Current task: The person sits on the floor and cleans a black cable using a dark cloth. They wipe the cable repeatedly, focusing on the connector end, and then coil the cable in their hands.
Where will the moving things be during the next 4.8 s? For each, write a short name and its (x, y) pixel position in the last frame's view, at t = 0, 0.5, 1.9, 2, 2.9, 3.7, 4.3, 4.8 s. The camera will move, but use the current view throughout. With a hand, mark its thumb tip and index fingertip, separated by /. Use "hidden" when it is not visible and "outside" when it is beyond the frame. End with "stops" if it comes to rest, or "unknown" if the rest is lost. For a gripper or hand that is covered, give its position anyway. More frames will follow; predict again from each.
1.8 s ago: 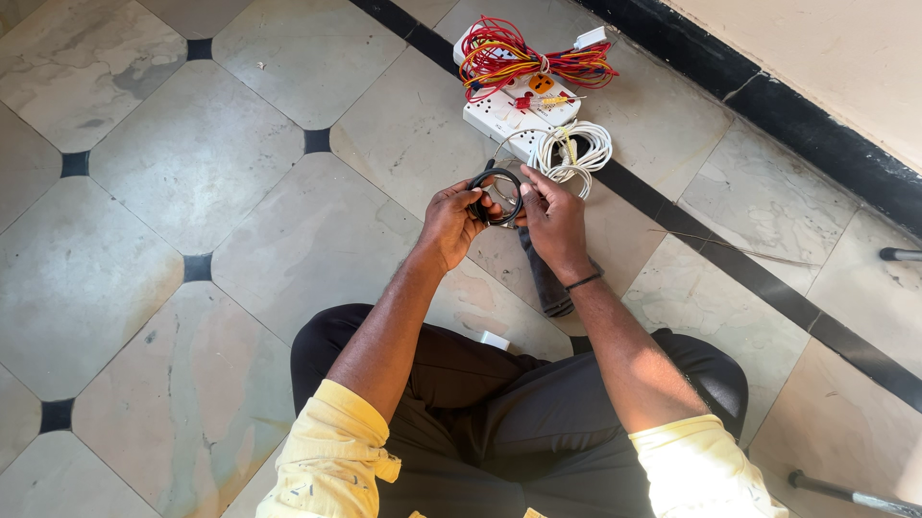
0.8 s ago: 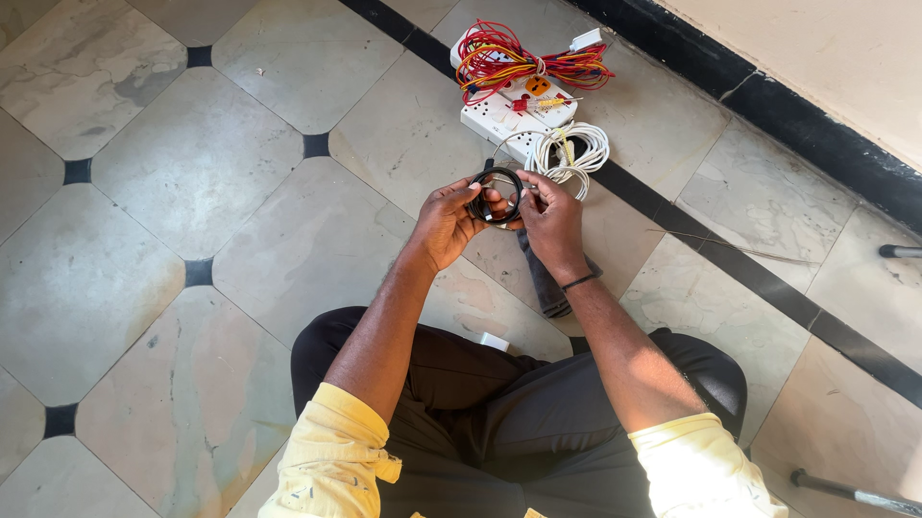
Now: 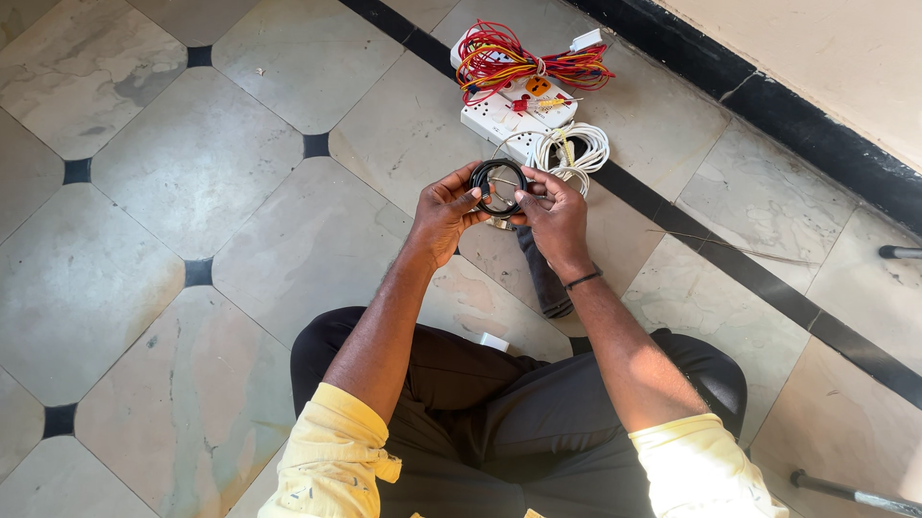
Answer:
black cable: (498, 189) (485, 194) (488, 195) (489, 193) (493, 188) (488, 177) (448, 166) (505, 165)
left hand: (481, 189)/(481, 164) (480, 185)/(474, 162) (482, 186)/(478, 166) (482, 187)/(476, 165) (486, 195)/(484, 176) (458, 174)/(463, 168) (428, 162)/(432, 157) (464, 174)/(468, 163)
right hand: (518, 195)/(521, 168) (499, 210)/(511, 173) (508, 199)/(517, 167) (513, 195)/(515, 172) (519, 196)/(522, 175) (532, 192)/(532, 185) (548, 188)/(548, 186) (520, 204)/(523, 187)

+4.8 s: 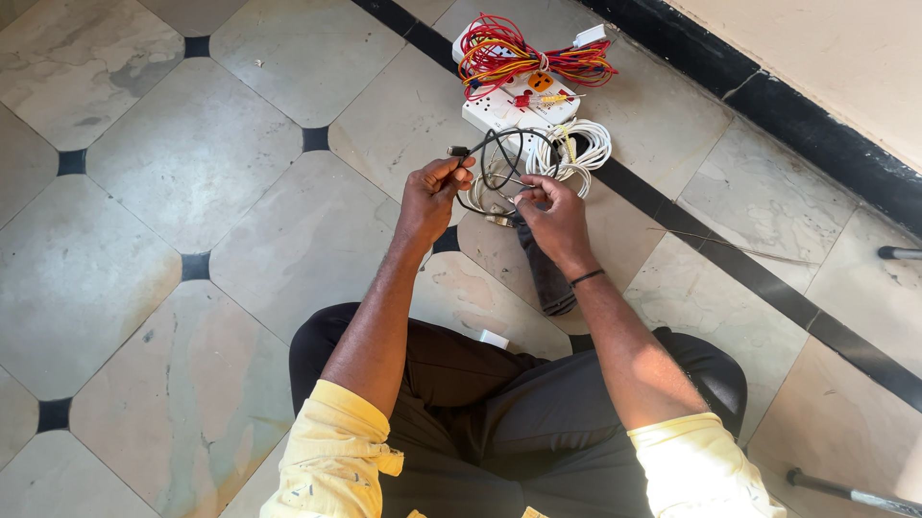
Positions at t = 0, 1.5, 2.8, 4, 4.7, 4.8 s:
black cable: (506, 161) (491, 201) (469, 219) (475, 201) (478, 209) (485, 208)
left hand: (465, 169)/(469, 158) (469, 165)/(473, 168) (438, 156)/(455, 143) (393, 142)/(408, 157) (476, 197)/(479, 181) (484, 206)/(488, 199)
right hand: (520, 201)/(523, 183) (550, 171)/(552, 167) (480, 237)/(475, 204) (505, 204)/(507, 191) (521, 215)/(508, 195) (525, 209)/(519, 188)

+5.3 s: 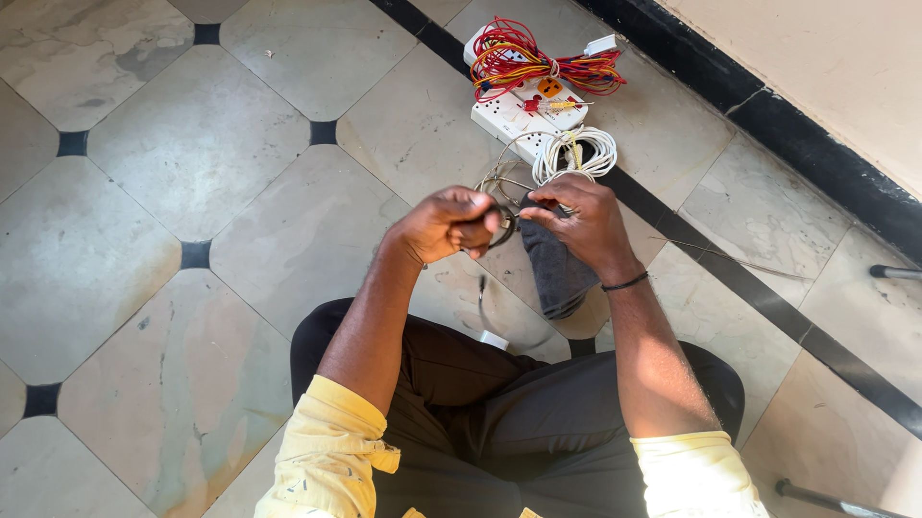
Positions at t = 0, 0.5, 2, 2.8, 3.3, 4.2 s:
black cable: (498, 226) (450, 161) (480, 185) (492, 189) (515, 174) (502, 184)
left hand: (481, 196)/(493, 225) (396, 136)/(424, 130) (447, 152)/(460, 176) (462, 161)/(486, 177) (474, 167)/(470, 180) (461, 164)/(488, 158)
right hand: (525, 217)/(535, 197) (488, 234)/(485, 203) (518, 213)/(518, 210) (512, 197)/(500, 204) (529, 189)/(520, 196) (516, 196)/(507, 205)

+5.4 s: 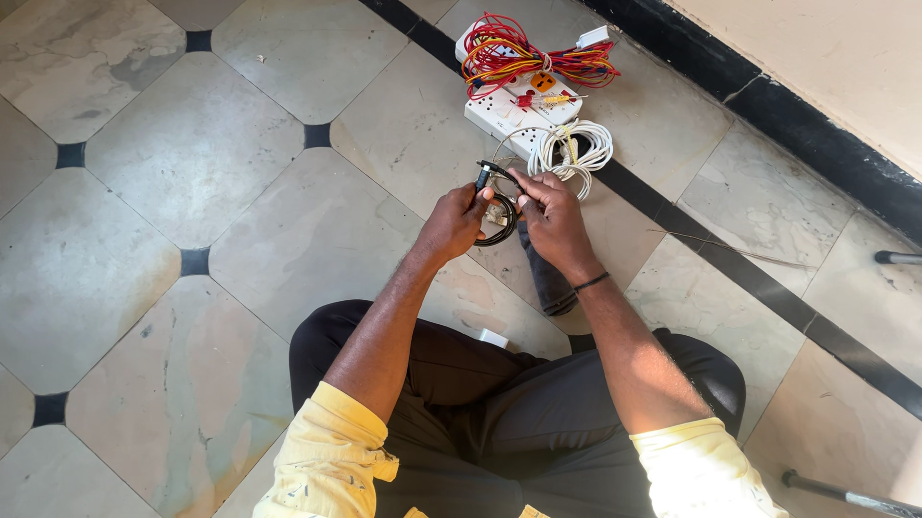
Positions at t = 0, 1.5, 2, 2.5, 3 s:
left hand: (493, 187)/(489, 206) (498, 199)/(496, 194) (492, 202)/(498, 181) (486, 202)/(487, 182) (499, 199)/(503, 183)

